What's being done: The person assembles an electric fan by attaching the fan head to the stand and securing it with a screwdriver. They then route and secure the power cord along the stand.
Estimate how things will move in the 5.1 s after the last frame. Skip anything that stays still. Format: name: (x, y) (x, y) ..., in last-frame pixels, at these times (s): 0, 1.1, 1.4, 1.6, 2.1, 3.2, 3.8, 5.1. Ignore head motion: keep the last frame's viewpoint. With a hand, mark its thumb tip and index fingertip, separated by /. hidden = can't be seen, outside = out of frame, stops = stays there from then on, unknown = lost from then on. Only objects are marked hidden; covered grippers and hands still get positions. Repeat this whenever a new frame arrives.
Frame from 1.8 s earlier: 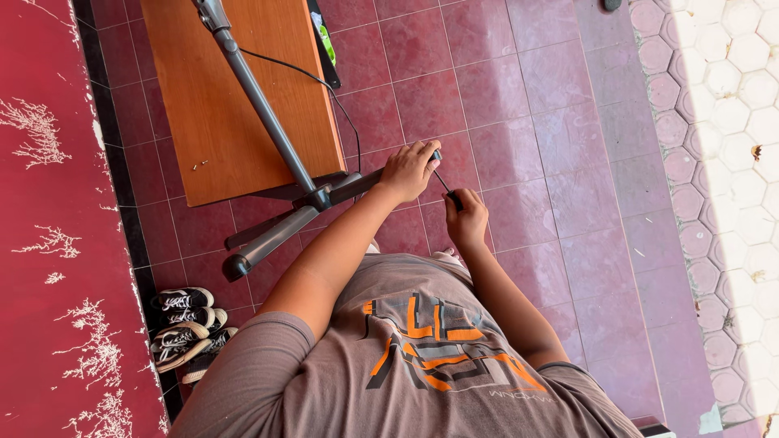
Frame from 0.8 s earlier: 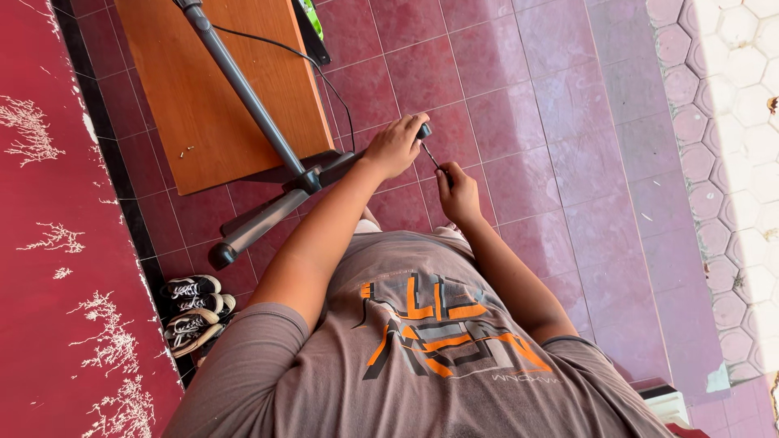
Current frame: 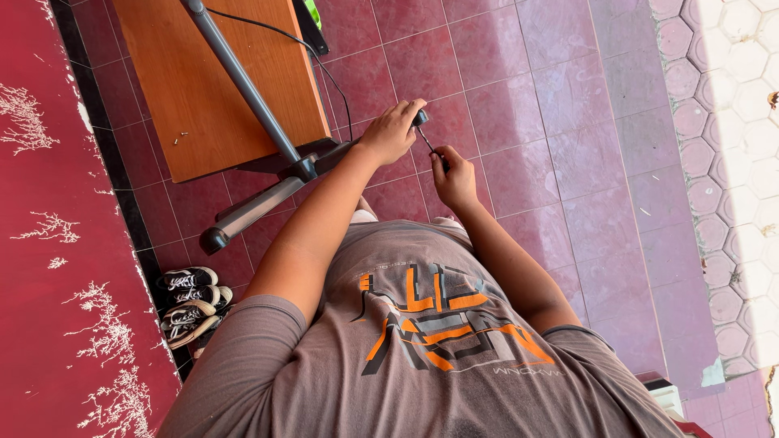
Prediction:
right hand: (433, 156)/(435, 155) (432, 155)/(428, 159) (433, 154)/(436, 155) (430, 158)/(434, 152) (429, 157)/(439, 163) (427, 160)/(419, 165) (425, 153)/(428, 158) (426, 145)/(427, 160)

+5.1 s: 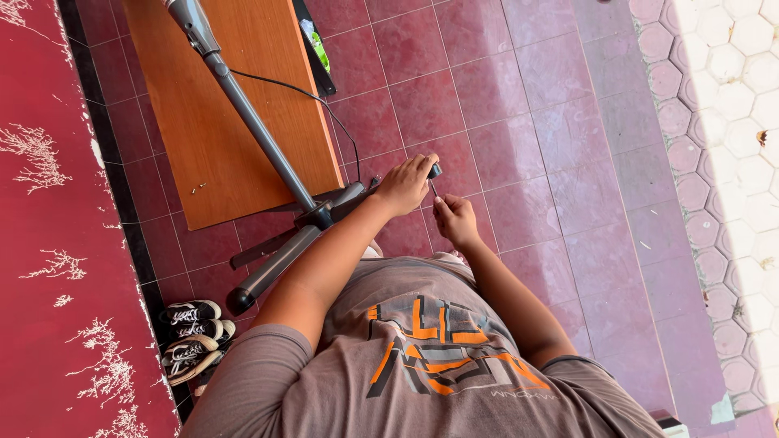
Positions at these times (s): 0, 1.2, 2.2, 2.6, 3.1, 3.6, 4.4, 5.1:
black-handled screwdriver: (438, 200) (449, 193) (445, 198) (443, 201) (438, 200) (420, 257) (270, 302) hidden
left hand: (427, 182)/(434, 160) (426, 183)/(432, 158) (425, 182)/(430, 156) (421, 181)/(430, 155) (419, 182)/(428, 162) (399, 252)/(397, 221) (234, 336)/(229, 313) (144, 225)/(141, 205)
right hand: (436, 197)/(437, 211) (444, 192)/(450, 200) (440, 196)/(447, 203) (436, 201)/(443, 206) (431, 200)/(433, 212) (415, 258)/(422, 263) (265, 308)/(276, 306) (192, 188)/(189, 182)

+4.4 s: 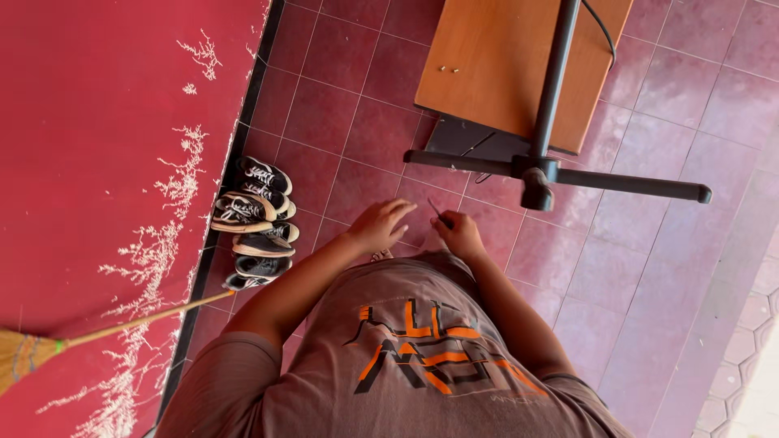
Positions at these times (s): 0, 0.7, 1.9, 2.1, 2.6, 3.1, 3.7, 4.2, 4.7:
black-handled screwdriver: (441, 217) hidden (423, 210) (427, 210) (427, 188) (423, 182) (415, 179) stops
left hand: (408, 227)/(416, 204) (405, 75)/(413, 55) (406, 153)/(411, 142) (403, 160)/(412, 140) (405, 162)/(424, 143) (418, 164)/(425, 162) (416, 164)/(421, 165) (412, 161)/(418, 162) (409, 161)/(415, 161)
right hand: (436, 219)/(440, 223) (440, 69)/(440, 62) (409, 207)/(407, 207) (420, 200)/(416, 205) (417, 180)/(418, 179) (415, 171)/(415, 172) (408, 171)/(409, 169) (402, 164)/(404, 165) (404, 163)/(408, 166)

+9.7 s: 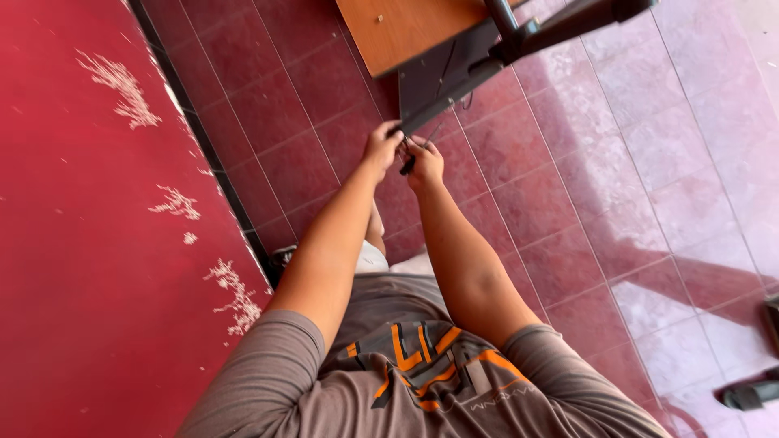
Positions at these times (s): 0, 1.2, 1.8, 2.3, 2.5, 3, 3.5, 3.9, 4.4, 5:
black-handled screwdriver: (420, 152) (413, 149) (414, 148) (414, 148) (413, 145) (413, 145) (414, 146) (410, 146) (402, 160) (399, 162)
right hand: (411, 138)/(413, 134) (406, 138)/(404, 135) (405, 139)/(404, 137) (404, 140)/(404, 140) (402, 140)/(403, 141) (400, 140)/(402, 141) (403, 137)/(400, 141) (400, 138)/(398, 138) (404, 139)/(398, 141) (406, 139)/(400, 145)

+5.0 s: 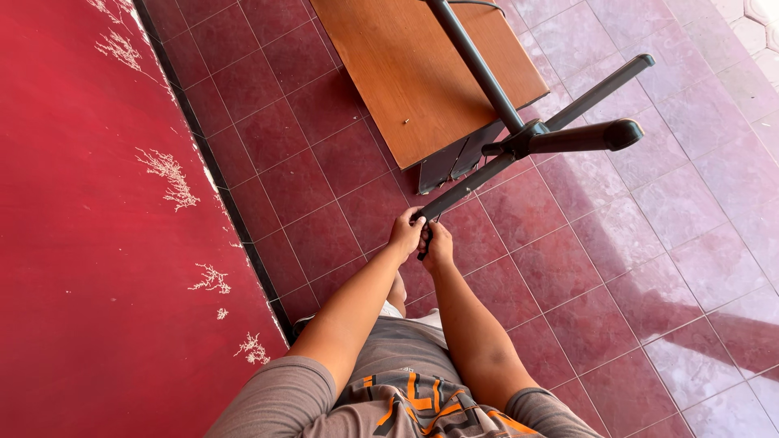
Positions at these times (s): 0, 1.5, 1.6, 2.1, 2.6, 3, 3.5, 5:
black-handled screwdriver: (426, 242) (436, 240) (435, 240) (443, 239) (444, 242) (442, 243) (440, 243) (440, 249)
right hand: (432, 221)/(427, 227) (436, 244)/(431, 245) (435, 245)/(434, 242) (442, 238)/(439, 239) (443, 244)/(441, 246) (441, 245)/(439, 245) (438, 243)/(435, 247) (431, 250)/(438, 253)

